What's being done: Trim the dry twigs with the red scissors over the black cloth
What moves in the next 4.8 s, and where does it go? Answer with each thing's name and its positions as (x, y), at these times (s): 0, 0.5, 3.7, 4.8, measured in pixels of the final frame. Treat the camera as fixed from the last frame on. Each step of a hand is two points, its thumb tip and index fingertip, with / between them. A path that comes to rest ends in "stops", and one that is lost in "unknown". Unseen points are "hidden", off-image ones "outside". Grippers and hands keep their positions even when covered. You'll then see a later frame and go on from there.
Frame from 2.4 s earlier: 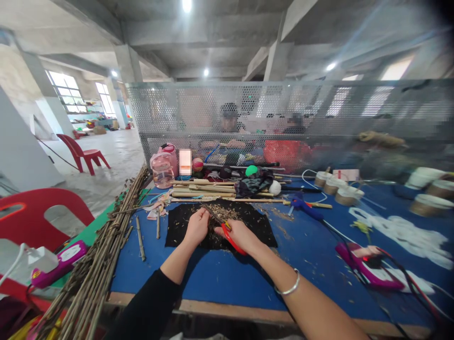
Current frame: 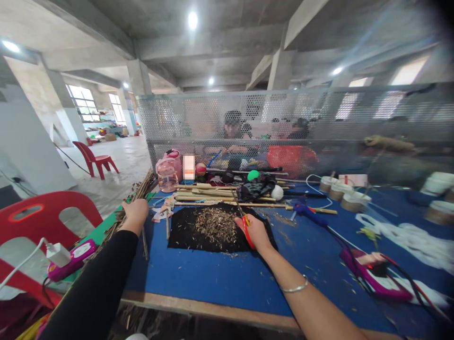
scissors with red and yellow handles: (245, 224) (243, 224) (276, 231) (276, 231)
long dry twig: hidden (135, 215) (176, 181) (213, 189)
left hand: (142, 206)/(145, 209) (153, 205)/(154, 202) (177, 181)/(175, 184) (168, 188)/(166, 183)
right hand: (237, 218)/(244, 227) (235, 220)/(244, 228) (257, 207)/(259, 200) (266, 192)/(266, 197)

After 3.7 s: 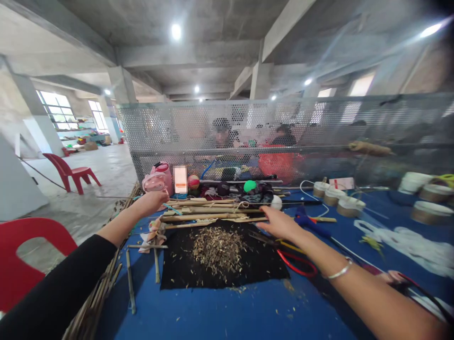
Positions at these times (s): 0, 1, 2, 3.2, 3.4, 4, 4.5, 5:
long dry twig: (167, 200) (209, 208) (243, 188) (251, 198) (254, 200) (257, 227) (222, 230) (207, 239)
left hand: (167, 200)/(165, 204) (156, 210)/(155, 204) (230, 191)/(227, 200) (219, 208)/(215, 212) (218, 206)/(213, 209) (217, 192)/(216, 196) (207, 183)/(220, 187) (213, 200)/(217, 203)
right hand: (259, 225)/(260, 216) (269, 210)/(269, 213) (254, 163)/(251, 173) (277, 183)/(269, 189) (285, 188)/(274, 194) (279, 256)/(275, 244) (238, 269)/(236, 261) (223, 286)/(205, 273)

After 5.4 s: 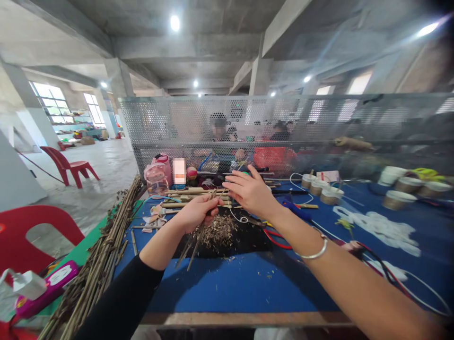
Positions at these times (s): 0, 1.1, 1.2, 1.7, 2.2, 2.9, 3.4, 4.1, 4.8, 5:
long dry twig: (199, 227) (215, 232) (217, 232) (209, 214) (207, 221) (213, 234) (198, 233) (204, 241) (224, 217) (226, 219)
left hand: (222, 200)/(223, 206) (214, 193)/(214, 200) (204, 188)/(206, 198) (198, 197)/(200, 199) (194, 204)/(199, 208) (210, 212)/(210, 213) (205, 207)/(206, 215) (217, 219)/(219, 222) (219, 223)/(222, 230) (222, 225)/(225, 235)
right hand: (231, 191)/(222, 187) (217, 194)/(219, 186) (216, 198)/(221, 192) (216, 223)/(216, 227) (214, 232)/(216, 239) (221, 219)/(222, 227) (230, 212)/(230, 215) (225, 213)/(224, 206) (241, 205)/(240, 209) (239, 204)/(241, 213)

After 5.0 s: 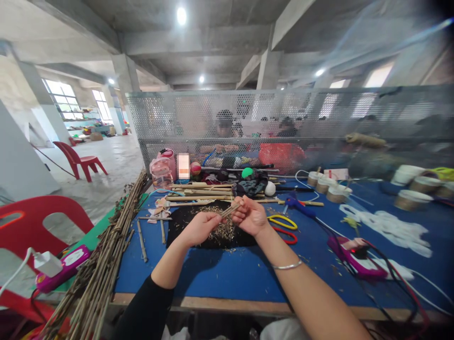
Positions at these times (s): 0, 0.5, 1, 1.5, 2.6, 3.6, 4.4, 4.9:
long dry twig: (227, 212) (205, 221) (212, 222) (215, 199) (207, 205) (158, 214) (154, 235) (154, 235)
thin twig piece: hidden hidden hidden hidden (232, 198) (223, 237) (206, 232) (214, 200)
left hand: (223, 217)/(226, 227) (207, 207)/(211, 205) (212, 208)/(215, 204) (209, 208)/(213, 201) (211, 212)/(212, 213) (168, 207)/(158, 201) (188, 218)/(190, 213) (198, 195)/(199, 194)
right hand: (240, 198)/(242, 206) (218, 212)/(226, 215) (209, 220)/(211, 214) (215, 210)/(218, 201) (234, 202)/(234, 208) (216, 206)/(220, 211) (216, 202)/(207, 210) (235, 205)/(238, 208)

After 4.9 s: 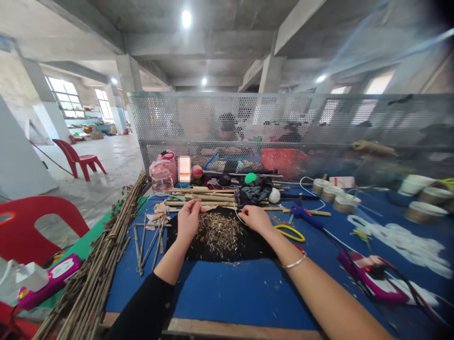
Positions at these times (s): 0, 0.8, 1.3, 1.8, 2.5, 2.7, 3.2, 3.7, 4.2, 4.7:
scissors with red and yellow handles: (285, 233) (285, 233) (275, 235) (261, 219) (232, 230) stops
thin twig piece: (216, 207) (204, 225) (213, 235) (218, 228) (224, 235) (224, 236) (224, 230) (223, 228) stops
left hand: (200, 202)/(201, 200) (205, 209)/(208, 210) (216, 219)/(216, 214) (221, 215)/(222, 214) (227, 225)/(221, 227) stops
right hand: (238, 213)/(241, 216) (266, 223)/(262, 219) (282, 239)/(268, 224) (245, 209)/(245, 203) (222, 231)/(225, 214) (221, 231)/(225, 214) (220, 231)/(223, 217) (221, 231)/(225, 216) (221, 231)/(225, 221) (221, 232)/(224, 216)

